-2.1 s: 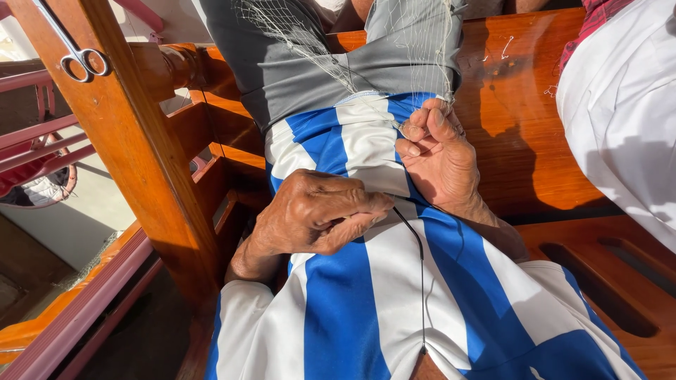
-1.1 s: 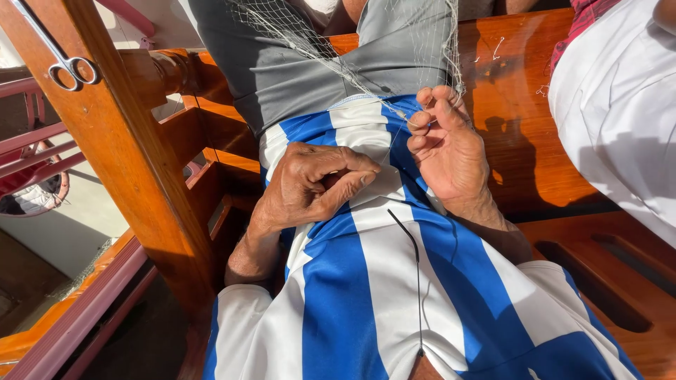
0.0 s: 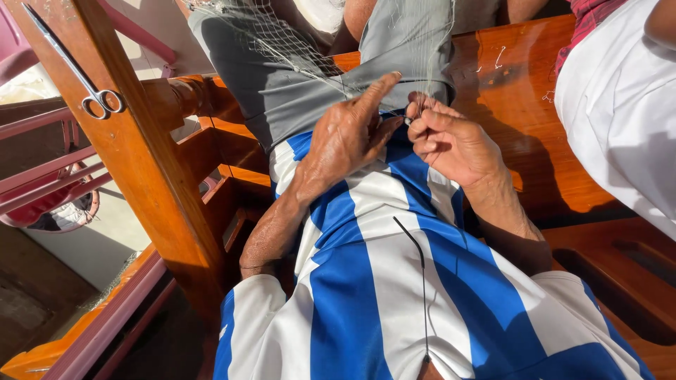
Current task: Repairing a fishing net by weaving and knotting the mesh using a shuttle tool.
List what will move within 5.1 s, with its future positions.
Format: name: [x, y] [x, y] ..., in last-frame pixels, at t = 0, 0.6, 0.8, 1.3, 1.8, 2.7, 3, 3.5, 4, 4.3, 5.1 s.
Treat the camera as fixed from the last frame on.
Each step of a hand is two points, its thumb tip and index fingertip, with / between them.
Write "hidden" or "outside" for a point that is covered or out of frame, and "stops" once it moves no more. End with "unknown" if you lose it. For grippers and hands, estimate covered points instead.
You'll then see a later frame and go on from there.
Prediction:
wooden netting shuttle: hidden hidden hidden [342, 165] [352, 163] [369, 158] [370, 157] [375, 160] [389, 163] [393, 204] [320, 151]
white mesh fishing net: [414, 58] [396, 70] [405, 71] [411, 75] [424, 55] [418, 77] [419, 77] [418, 76] [411, 72] [409, 71] [413, 67]
left hand: [393, 122]/[397, 85] [395, 153]/[400, 147] [389, 150]/[396, 145] [389, 154]/[389, 150] [348, 136]/[377, 103] [383, 154]/[380, 159] [384, 151]/[378, 157] [391, 154]/[398, 146] [413, 168]/[418, 161] [392, 239]/[395, 232] [372, 164]/[368, 164]
right hand: [425, 115]/[414, 98] [407, 146]/[419, 132] [407, 145]/[421, 128] [403, 159]/[408, 152] [423, 134]/[426, 128] [430, 152]/[432, 145] [424, 153]/[426, 145] [421, 153]/[423, 150] [399, 152]/[411, 150] [397, 150]/[408, 144] [429, 141]/[434, 138]

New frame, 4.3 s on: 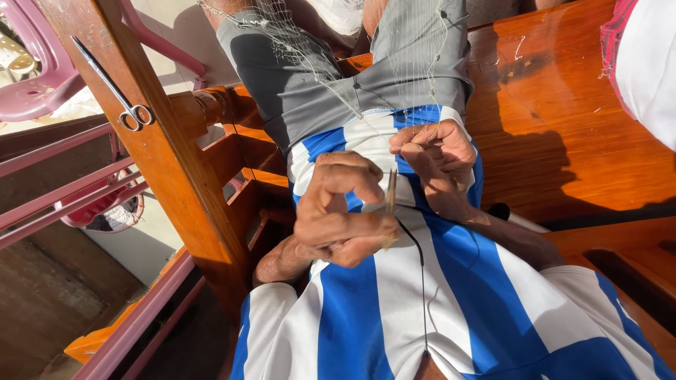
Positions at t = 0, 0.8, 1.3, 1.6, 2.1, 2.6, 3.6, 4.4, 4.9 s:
wooden netting shuttle: [390, 203] [324, 153] [315, 147] [320, 155] [317, 157] [318, 143] [320, 114] [431, 180] [330, 129]
white mesh fishing net: [414, 72] [420, 67] [424, 65] [428, 71] [425, 77] [432, 79] [434, 78] [434, 78] [423, 81]
left hand: [387, 237]/[393, 230] [373, 164]/[371, 164] [359, 156]/[357, 155] [362, 168]/[358, 166] [359, 166]/[355, 168] [362, 175]/[358, 180] [367, 113]/[364, 116] [449, 178]/[441, 173] [381, 166]/[403, 140]
right hand: [405, 150]/[416, 144] [436, 140]/[443, 136] [441, 140]/[448, 137] [447, 138]/[454, 132] [443, 146]/[452, 142] [450, 148]/[456, 145] [453, 147]/[457, 141] [428, 176]/[455, 157] [421, 154]/[436, 156]

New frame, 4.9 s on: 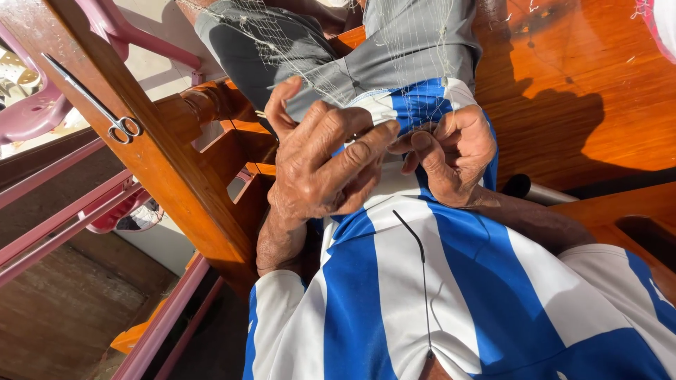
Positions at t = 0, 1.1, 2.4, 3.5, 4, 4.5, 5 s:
wooden netting shuttle: [312, 126] [382, 174] hidden [346, 142] [337, 116] hidden hidden
white mesh fishing net: [417, 53] [410, 49] [437, 42] [425, 47] [438, 44] [432, 46] [446, 39]
left hand: [371, 161]/[395, 128] [385, 177]/[394, 174] [347, 165]/[354, 154] [360, 154]/[363, 144] [374, 127]/[375, 123] [371, 89]/[380, 95] [357, 118]/[365, 118]
right hand: [422, 137]/[439, 137] [411, 138]/[429, 133] [468, 121]/[457, 125] [457, 112]/[450, 113] [460, 108]/[449, 115] [455, 110]/[443, 119] [474, 99]/[460, 104]

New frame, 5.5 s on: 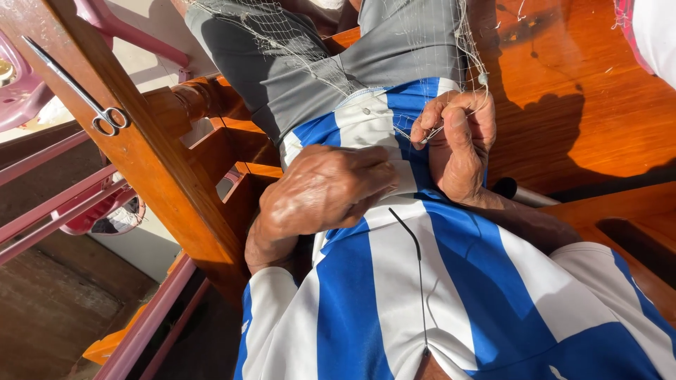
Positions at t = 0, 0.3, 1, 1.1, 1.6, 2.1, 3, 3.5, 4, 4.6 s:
wooden netting shuttle: hidden [386, 103] [378, 100] [376, 103] [332, 108] [485, 206] [399, 91] [356, 68] [371, 88] [399, 137]
white mesh fishing net: [435, 44] [421, 35] [420, 37] [422, 35] [421, 43] [412, 25] [419, 17] [417, 33] [415, 37] [413, 38]
left hand: [396, 189]/[385, 186] [438, 126]/[425, 127] [428, 117]/[417, 127] [427, 117]/[436, 104] [335, 143]/[375, 116] [485, 217]/[497, 219] [414, 97]/[434, 124] [379, 81]/[385, 86] [378, 104]/[392, 106] [406, 154]/[416, 148]
right hand: [458, 110]/[450, 114] [456, 124]/[446, 109] [425, 135]/[441, 107] [422, 129]/[442, 109] [421, 132]/[440, 108] [406, 143]/[435, 96] [430, 119]/[443, 99] [421, 141]/[442, 114] [420, 141]/[440, 115] [424, 129]/[439, 108]

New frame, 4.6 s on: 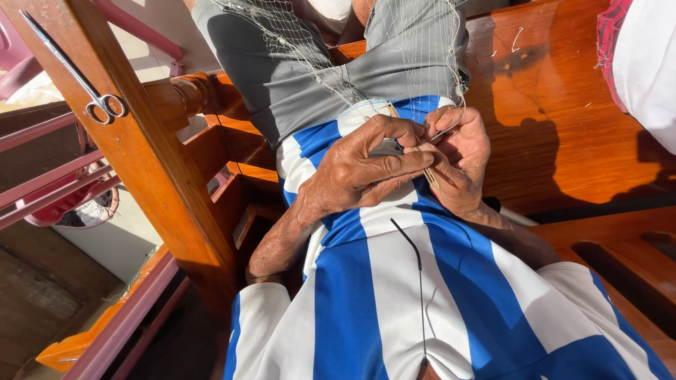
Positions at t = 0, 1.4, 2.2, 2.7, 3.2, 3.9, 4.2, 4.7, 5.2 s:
wooden netting shuttle: [414, 148] [384, 192] [348, 154] [378, 152] [387, 142] [409, 191] [383, 174] [373, 155] [377, 151]
white mesh fishing net: [428, 55] [432, 62] [432, 55] [423, 55] [420, 48] [412, 39] [410, 25] [415, 28] [412, 20]
left hand: [419, 165]/[431, 160] [404, 184]/[406, 187] [346, 164]/[357, 117] [377, 158]/[380, 141] [394, 150]/[399, 121] [392, 198]/[394, 188] [377, 161]/[377, 154] [381, 157]/[383, 151] [385, 156]/[385, 156]
right hand: [431, 142]/[445, 124] [429, 140]/[456, 140] [433, 126]/[455, 131] [431, 136]/[452, 138] [408, 140]/[435, 142] [401, 134]/[426, 131] [401, 111]/[417, 110] [422, 108]/[424, 107] [430, 99]/[434, 103]

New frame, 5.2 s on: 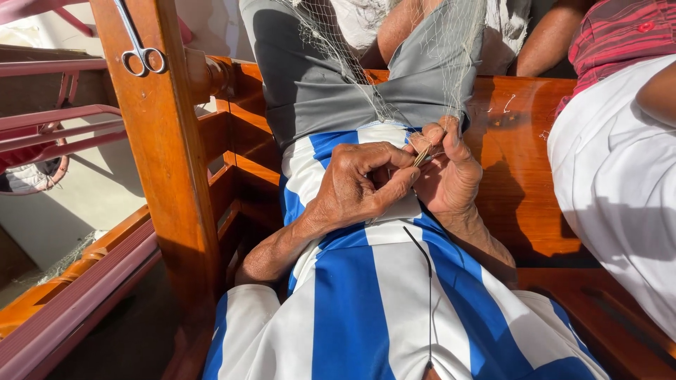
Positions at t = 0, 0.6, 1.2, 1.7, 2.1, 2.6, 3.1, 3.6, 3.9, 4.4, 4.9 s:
wooden netting shuttle: [412, 164] [433, 191] [412, 180] [407, 165] [410, 161] [431, 149] [385, 104] [358, 145] [348, 163] [371, 128] [355, 124]
white mesh fishing net: [449, 63] [446, 67] [448, 68] [448, 69] [447, 71] [447, 76] [449, 87] [447, 95] [448, 92] [449, 84] [442, 95]
left hand: [418, 169]/[418, 169] [439, 199]/[441, 195] [416, 188]/[421, 180] [411, 173]/[412, 169] [412, 168]/[416, 161] [433, 155]/[438, 144] [367, 86]/[368, 92] [376, 150]/[377, 140] [388, 181]/[394, 185] [409, 140]/[418, 151] [384, 109]/[396, 113]
right hand: [450, 133]/[451, 137] [413, 159]/[437, 149] [447, 148]/[446, 149] [446, 147]/[445, 148] [443, 145]/[444, 149] [431, 151]/[440, 161] [432, 158]/[443, 168] [436, 164]/[448, 170] [437, 172]/[455, 177] [433, 170]/[456, 171] [404, 188]/[434, 169]

